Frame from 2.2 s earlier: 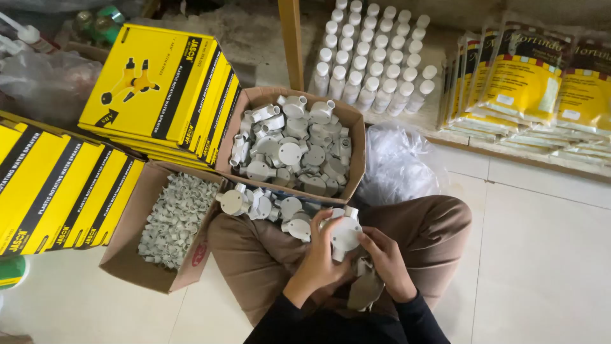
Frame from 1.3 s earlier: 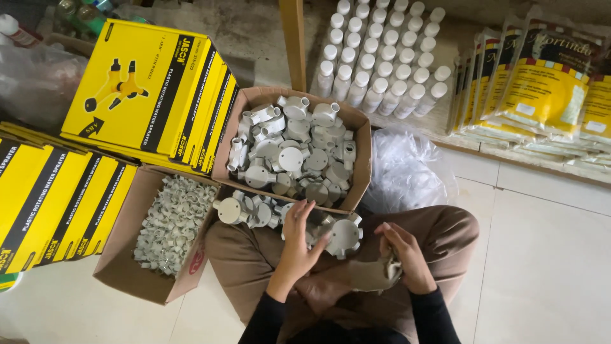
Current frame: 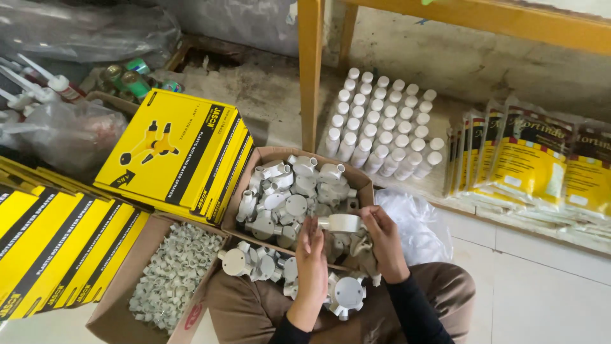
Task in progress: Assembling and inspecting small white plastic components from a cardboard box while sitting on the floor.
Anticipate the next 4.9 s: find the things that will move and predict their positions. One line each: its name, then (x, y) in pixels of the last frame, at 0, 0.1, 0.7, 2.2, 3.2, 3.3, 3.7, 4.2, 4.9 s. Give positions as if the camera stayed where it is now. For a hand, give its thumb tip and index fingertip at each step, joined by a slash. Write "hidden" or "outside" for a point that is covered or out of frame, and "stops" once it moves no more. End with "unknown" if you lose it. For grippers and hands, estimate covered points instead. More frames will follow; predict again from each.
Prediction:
white round plastic junction box: (342, 224) (350, 242) outside outside (361, 342) outside (370, 336) (370, 340) (363, 320)
beige wiping cloth: (364, 254) (370, 272) (415, 338) outside outside outside outside outside outside
left hand: (319, 234)/(308, 216) (333, 252)/(331, 228) outside/(387, 295) (326, 327)/(350, 283) (328, 329)/(346, 282) (331, 340)/(347, 283) (340, 325)/(357, 279) (340, 327)/(363, 285) (371, 342)/(360, 306)
right hand: (364, 211)/(359, 219) (378, 232)/(370, 240) outside/(431, 335) outside outside outside outside outside outside

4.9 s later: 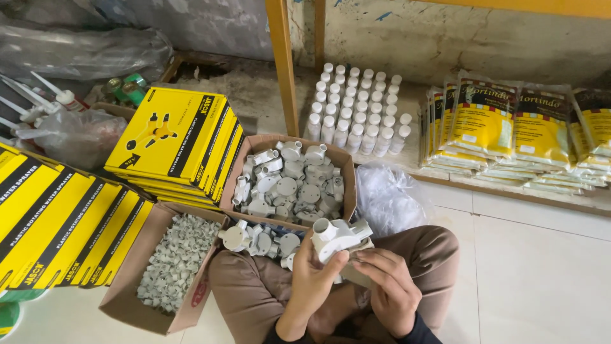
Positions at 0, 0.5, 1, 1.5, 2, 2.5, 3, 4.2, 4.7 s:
white round plastic junction box: (340, 240) (339, 266) (347, 258) (332, 240) (343, 256) (341, 252) (346, 254) (342, 252) (340, 252)
beige wiping cloth: (358, 268) (351, 240) (379, 266) (355, 273) (354, 239) (353, 235) (359, 239) (338, 255) (358, 244)
left hand: (346, 254)/(338, 232) (350, 262)/(338, 246) (355, 263)/(339, 250) (319, 258)/(305, 210) (327, 265)/(345, 227) (321, 248)/(331, 214) (328, 245)/(344, 215) (322, 251)/(335, 220) (328, 248)/(334, 216)
right hand: (371, 269)/(356, 263) (363, 270)/(358, 243) (369, 265)/(376, 264) (361, 284)/(357, 265) (355, 267)/(359, 240) (361, 256)/(346, 246) (368, 257)/(351, 250) (345, 276)/(333, 267) (367, 261)/(349, 254)

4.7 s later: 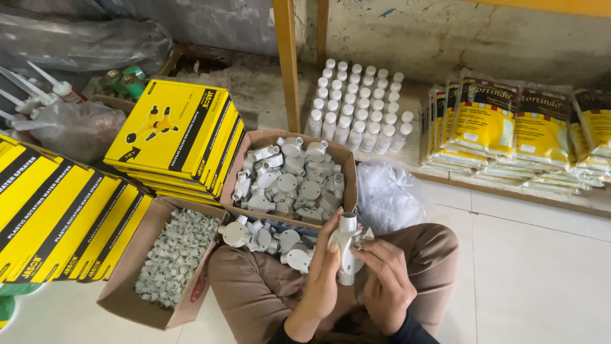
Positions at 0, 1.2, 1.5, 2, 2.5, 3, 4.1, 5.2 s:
white round plastic junction box: (346, 248) (342, 245) (335, 246) (328, 250) (341, 261) (352, 265) (360, 285) (336, 258)
beige wiping cloth: (364, 240) (332, 256) (347, 272) (360, 252) (367, 253) (360, 294) (376, 274) (392, 286)
left hand: (334, 244)/(339, 212) (315, 249)/(331, 215) (303, 242)/(319, 213) (326, 243)/(331, 239) (348, 255)/(344, 251) (365, 280)/(355, 247) (351, 259)/(365, 256) (332, 259)/(326, 234)
right hand: (373, 258)/(355, 251) (337, 277)/(326, 269) (361, 280)/(344, 281) (370, 264)/(369, 251) (369, 278)/(370, 244) (377, 229)/(375, 244) (390, 233)/(366, 253) (441, 290)/(419, 276)

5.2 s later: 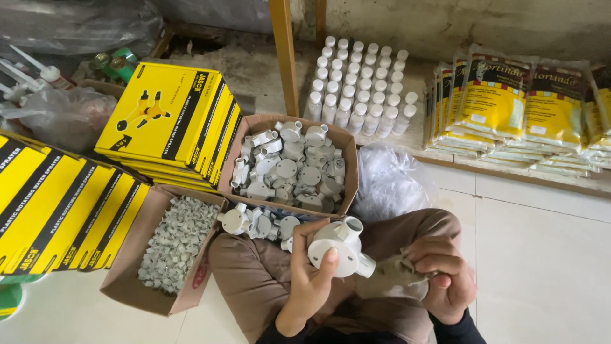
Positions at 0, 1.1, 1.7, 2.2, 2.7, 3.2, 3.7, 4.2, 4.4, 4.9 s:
white round plastic junction box: (336, 248) (315, 239) (319, 221) (338, 235) (341, 231) (331, 256) (305, 243) (323, 237) (295, 235) (295, 231)
beige wiping cloth: (393, 277) (345, 264) (329, 259) (354, 265) (358, 273) (363, 248) (341, 280) (346, 290) (321, 290) (328, 294)
left hand: (332, 250)/(326, 224) (300, 233)/(299, 211) (302, 224)/(321, 212) (323, 236)/(333, 208) (334, 242)/(326, 199) (316, 227)/(339, 233) (280, 223)/(302, 226) (312, 237)/(308, 232) (285, 231)/(279, 232) (294, 232)/(281, 223)
right hand: (444, 282)/(422, 266) (359, 260)/(364, 248) (337, 266)/(331, 259) (361, 243)/(364, 251) (380, 241)/(373, 246) (382, 246)/(378, 242) (356, 269)/(347, 267) (340, 258)/(342, 255) (313, 267)/(313, 254) (304, 257)/(306, 262)

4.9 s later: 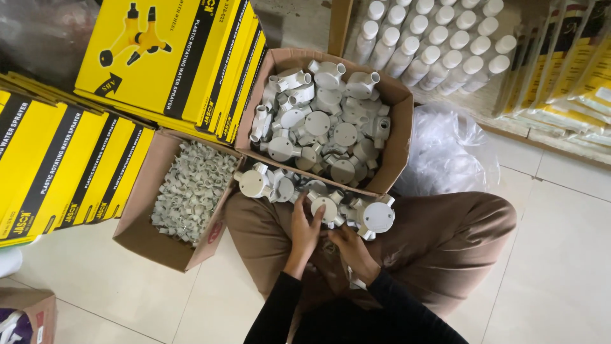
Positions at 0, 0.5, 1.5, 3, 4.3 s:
white round plastic junction box: (325, 209) (316, 215) hidden (335, 302) (335, 302)
beige wiping cloth: (351, 274) (354, 274) (420, 153) (468, 334) outside
left hand: (322, 207)/(306, 191) (320, 213)/(301, 196) (366, 123)/(382, 120) (396, 301)/(455, 224) (385, 309)/(432, 208)
right hand: (329, 232)/(330, 236) (337, 249)/(330, 259) (382, 132)/(386, 121) outside outside

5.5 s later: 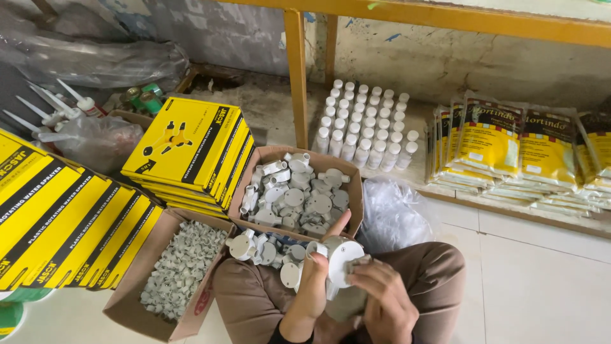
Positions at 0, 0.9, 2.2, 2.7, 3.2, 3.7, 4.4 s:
white round plastic junction box: (344, 263) (337, 243) (345, 260) (348, 268) (345, 258) (348, 261) (365, 267)
beige wiping cloth: (349, 291) (361, 277) (349, 290) (378, 270) (359, 265) (372, 276) (388, 249)
left hand: (313, 254)/(346, 214) (346, 253)/(344, 223) (356, 262)/(353, 246) (354, 270)/(350, 250) (341, 255)/(349, 239) (369, 274)/(368, 269) (357, 278)/(321, 225)
right hand: (361, 283)/(351, 277) (377, 287)/(369, 284) (361, 277)/(347, 277) (380, 257)/(369, 255) (350, 290)/(334, 287) (377, 252)/(373, 246) (393, 261)/(393, 268)

